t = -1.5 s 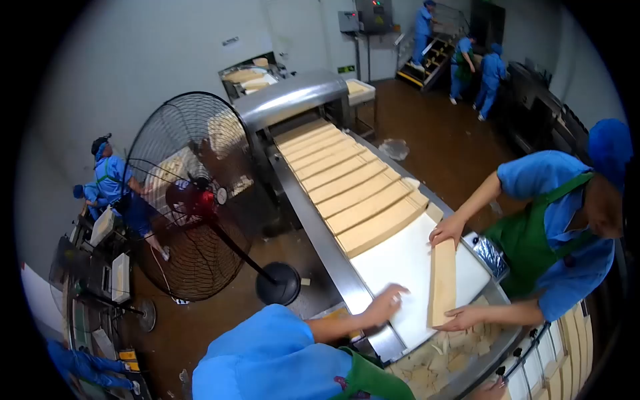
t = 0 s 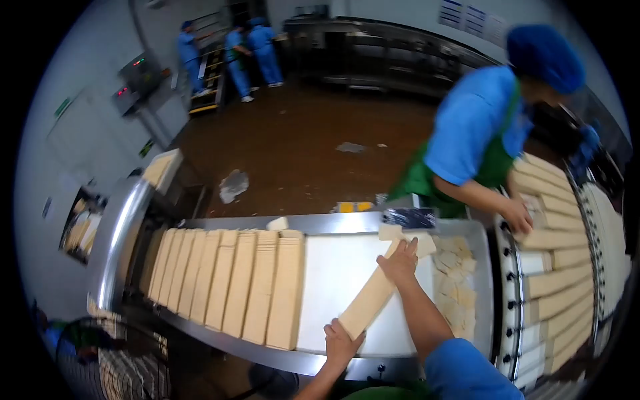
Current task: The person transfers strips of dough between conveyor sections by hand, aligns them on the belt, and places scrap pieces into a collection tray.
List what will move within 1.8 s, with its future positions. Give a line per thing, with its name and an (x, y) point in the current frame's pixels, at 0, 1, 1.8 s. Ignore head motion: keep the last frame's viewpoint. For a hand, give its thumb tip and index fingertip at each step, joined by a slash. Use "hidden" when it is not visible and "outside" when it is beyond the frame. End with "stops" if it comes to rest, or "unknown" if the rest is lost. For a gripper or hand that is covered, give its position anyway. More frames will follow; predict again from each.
long beige dough strip: (372, 295) (423, 306) (423, 306)
left hand: (360, 335)/(337, 322) (510, 268)/(515, 251) (518, 267)/(522, 252)
right hand: (381, 259)/(404, 241) (547, 255)/(545, 260) (540, 259)/(546, 253)

